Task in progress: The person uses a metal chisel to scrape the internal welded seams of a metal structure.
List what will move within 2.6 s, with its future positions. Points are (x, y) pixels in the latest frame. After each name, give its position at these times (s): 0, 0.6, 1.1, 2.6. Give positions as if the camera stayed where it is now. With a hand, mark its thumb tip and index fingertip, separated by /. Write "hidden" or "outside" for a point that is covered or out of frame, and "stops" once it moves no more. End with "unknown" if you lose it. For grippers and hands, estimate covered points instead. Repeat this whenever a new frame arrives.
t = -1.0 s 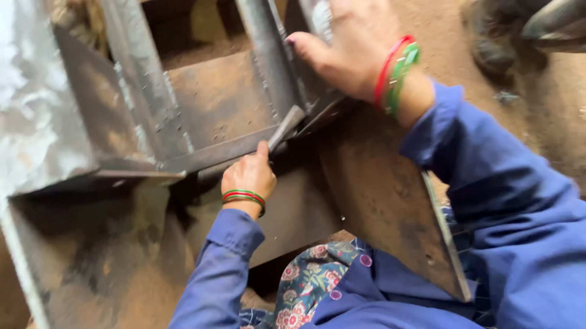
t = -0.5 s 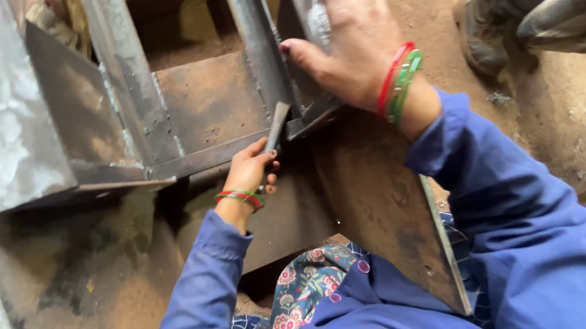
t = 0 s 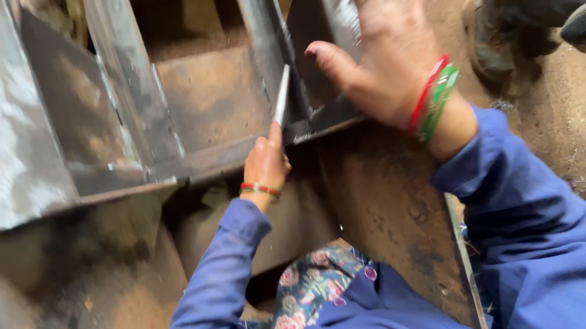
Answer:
metal chisel: (279, 108) (259, 96) (276, 136) (253, 223)
left hand: (278, 154)/(273, 121) (264, 116)/(265, 104) (283, 156)/(268, 130) (257, 264)/(246, 218)
right hand: (317, 57)/outside (300, 74)/outside (316, 65)/outside (266, 15)/outside

